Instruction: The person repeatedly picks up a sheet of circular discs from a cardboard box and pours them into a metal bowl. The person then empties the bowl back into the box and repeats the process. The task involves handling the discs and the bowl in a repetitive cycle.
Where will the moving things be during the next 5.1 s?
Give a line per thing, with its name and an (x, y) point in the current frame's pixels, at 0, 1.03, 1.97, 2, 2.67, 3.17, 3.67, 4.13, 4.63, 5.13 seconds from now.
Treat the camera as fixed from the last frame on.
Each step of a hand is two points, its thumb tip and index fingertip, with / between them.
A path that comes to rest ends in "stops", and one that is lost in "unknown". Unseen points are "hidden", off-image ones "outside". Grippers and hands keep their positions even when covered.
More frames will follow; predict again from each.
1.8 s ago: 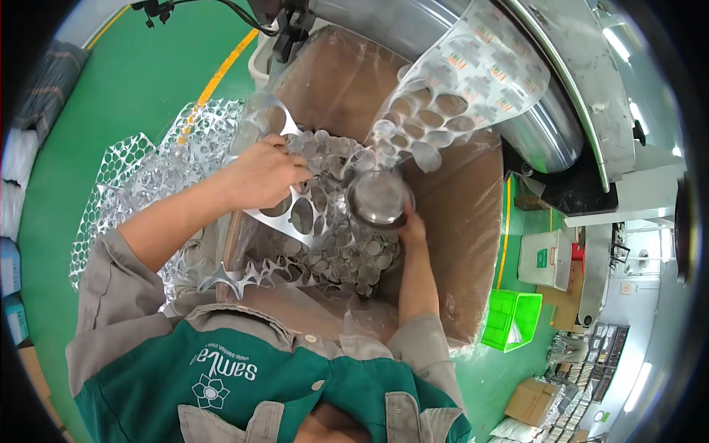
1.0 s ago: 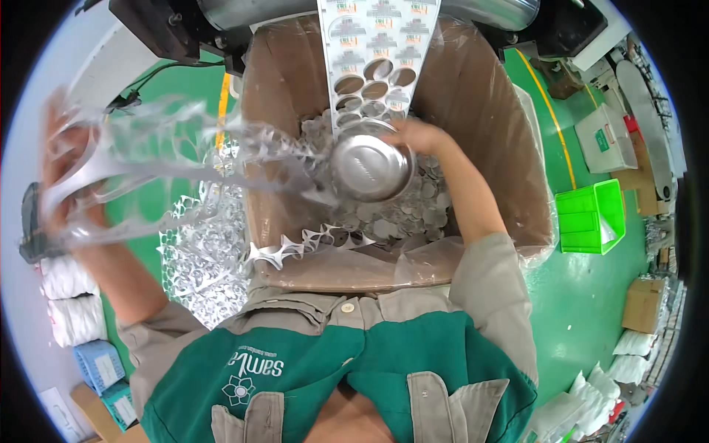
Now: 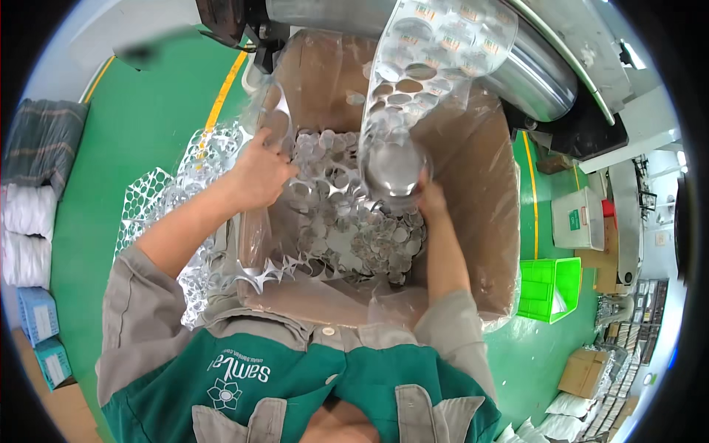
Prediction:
stainless steel bowl: (394, 169) (382, 212) (397, 220) (402, 233) (373, 111) (390, 155) (408, 223) (442, 135) (397, 200) (397, 216)
perforated foil strip: (294, 177) (228, 152) (321, 182) (317, 183) (312, 191) (323, 194) (280, 130) (245, 164) (239, 152) (252, 170)
left hand: (277, 190)/(290, 171) (83, 81)/(97, 53) (281, 183)/(294, 172) (281, 182)/(294, 171) (285, 175)/(279, 177) (274, 147)/(272, 151) (82, 63)/(101, 42) (147, 156)/(154, 152) (178, 99)/(194, 93) unknown
right hand: (419, 171)/(416, 180) (392, 212)/(402, 203) (410, 202)/(413, 192) (400, 216)/(407, 205) (419, 143)/(414, 138) (399, 147)/(397, 121) (389, 213)/(396, 198) (465, 148)/(445, 122) (404, 195)/(405, 181) (380, 196)/(393, 182)

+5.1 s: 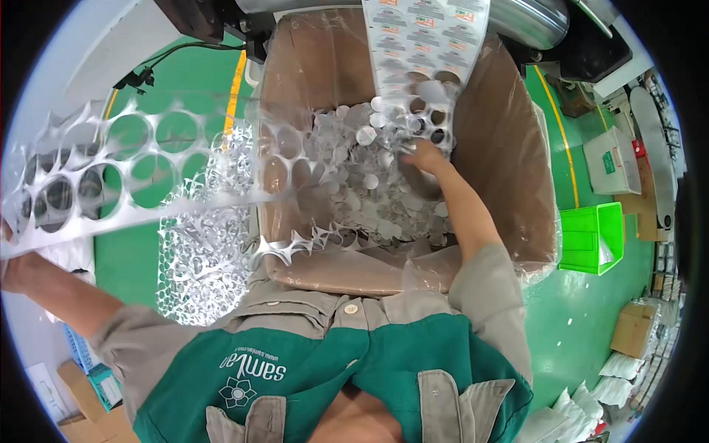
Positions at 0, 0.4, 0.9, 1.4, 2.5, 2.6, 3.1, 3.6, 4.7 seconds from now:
stainless steel bowl: (423, 175) (416, 191) (420, 125) (392, 99) (451, 77) (414, 70) (390, 153) (425, 174) (427, 199)
perforated foil strip: (257, 153) (270, 162) (312, 142) (282, 162) (300, 144) (299, 134) (294, 169) (251, 104) (305, 145)
right hand: (401, 158)/(413, 142) (403, 181)/(407, 164) (429, 126)/(426, 125) (440, 96)/(426, 80) (483, 89)/(451, 65) (462, 100)/(443, 92) (380, 145)/(377, 132) (408, 169)/(412, 165) (417, 174)/(422, 170)

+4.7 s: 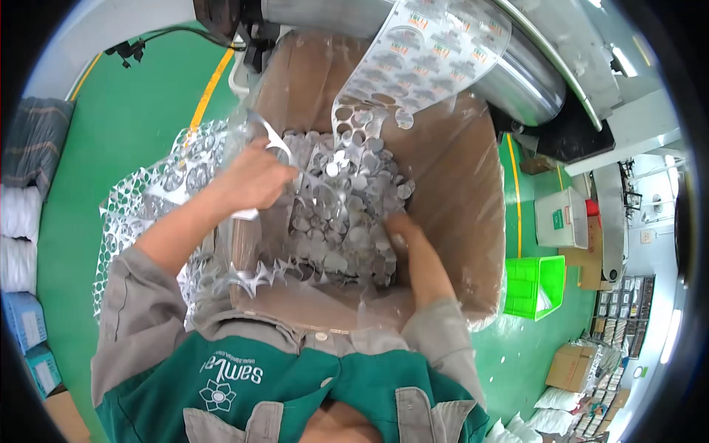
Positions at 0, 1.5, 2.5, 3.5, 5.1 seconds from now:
stainless steel bowl: (388, 244) (381, 197) (406, 172) (370, 150) (369, 149)
perforated foil strip: (294, 172) (285, 174) (315, 162) (290, 203) (283, 209)
left hand: (276, 183)/(293, 177) (285, 192)/(275, 187) (287, 140)/(305, 111) (246, 178)/(280, 147) (250, 180)/(296, 160)
right hand: (384, 218)/(389, 215) (406, 194)/(401, 180) (474, 159)/(451, 138) (426, 146)/(410, 127) (451, 151)/(428, 129)

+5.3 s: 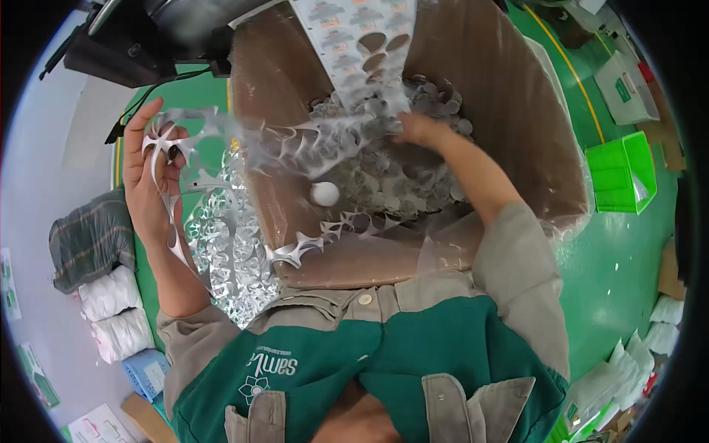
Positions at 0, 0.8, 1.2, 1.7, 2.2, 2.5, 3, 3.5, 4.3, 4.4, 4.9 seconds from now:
stainless steel bowl: (415, 153) (445, 151) (373, 56) (454, 149) (441, 140) (391, 63) (452, 177) (386, 125) (388, 87) (353, 57) (445, 149)
perforated foil strip: (249, 144) (281, 145) (285, 167) (208, 176) (262, 152) (289, 143) (286, 148) (233, 183) (280, 173) (284, 167) (301, 132)
left hand: (179, 156)/(181, 118) (204, 166)/(217, 136) (182, 161)/(200, 126) (91, 290)/(81, 277) (225, 177)/(202, 130) (310, 188)/(308, 151) (317, 187)/(304, 163) (189, 191)/(193, 173) (263, 181)/(264, 157) (255, 154)/(257, 141) (272, 147)/(277, 116)
right hand: (396, 141)/(399, 121) (432, 125)/(440, 118) (407, 44)/(395, 36) (437, 147)/(437, 130) (423, 136)/(428, 117) (444, 40)/(425, 27) (436, 167)/(437, 156) (406, 74)/(383, 72) (389, 79)/(391, 58) (402, 33)/(392, 21) (420, 145)/(422, 125)

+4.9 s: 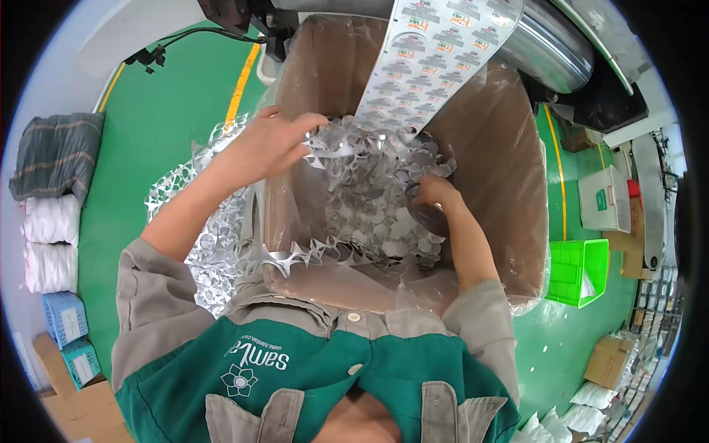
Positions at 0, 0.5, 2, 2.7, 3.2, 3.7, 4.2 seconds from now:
stainless steel bowl: (430, 208) (416, 127) (415, 177) (417, 208) (422, 136) (401, 115) (448, 211)
perforated foil strip: (332, 150) (322, 165) (317, 130) (323, 154) (328, 148) (323, 147) (267, 136)
left hand: (298, 151)/(318, 124) (305, 165)/(317, 152) (301, 143)/(310, 107) (313, 158)/(309, 140) (309, 150)/(311, 143) (312, 135)/(315, 129) (139, 112)/(150, 100)
right hand: (410, 197)/(417, 180) (462, 144)/(450, 146) (412, 165)/(416, 153) (409, 203)/(413, 184) (449, 142)/(446, 139) (457, 108)/(445, 91) (423, 203)/(427, 189)

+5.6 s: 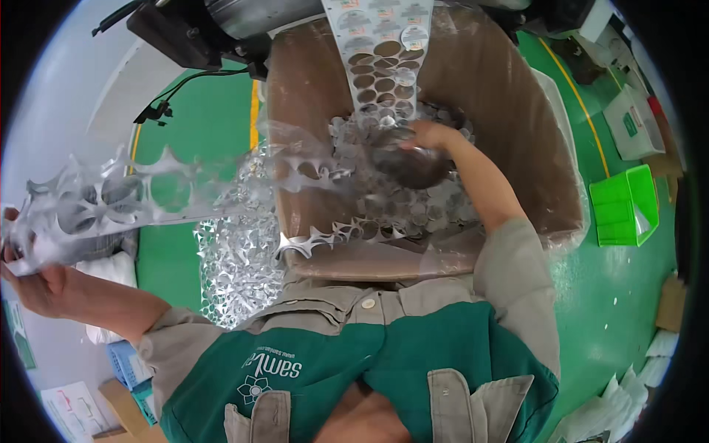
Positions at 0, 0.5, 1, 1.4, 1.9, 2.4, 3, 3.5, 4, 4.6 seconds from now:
stainless steel bowl: (410, 157) (445, 181) (415, 68) (454, 186) (380, 142) (447, 183) (435, 146) (376, 87) (460, 168) (426, 83)
perforated foil strip: (177, 194) (301, 176) (312, 162) (328, 186) (261, 137) (263, 148) (325, 143) (314, 154) (260, 158) (330, 156)
left hand: (18, 257)/(17, 231) (280, 184)/(280, 143) (322, 189)/(315, 167) (316, 191)/(308, 177) (222, 114)/(230, 86) (224, 147)/(221, 121) (322, 180)/(318, 159) (299, 151)/(303, 143) (112, 183)/(107, 170) (324, 167)/(322, 146)
right hand: (399, 150)/(403, 129) (431, 174)/(436, 164) (464, 83)/(449, 82) (441, 180)/(445, 169) (434, 97)/(419, 97) (430, 171)/(438, 157) (440, 137)/(445, 133) (415, 71)/(404, 58) (441, 172)/(446, 157) (464, 94)/(459, 102)

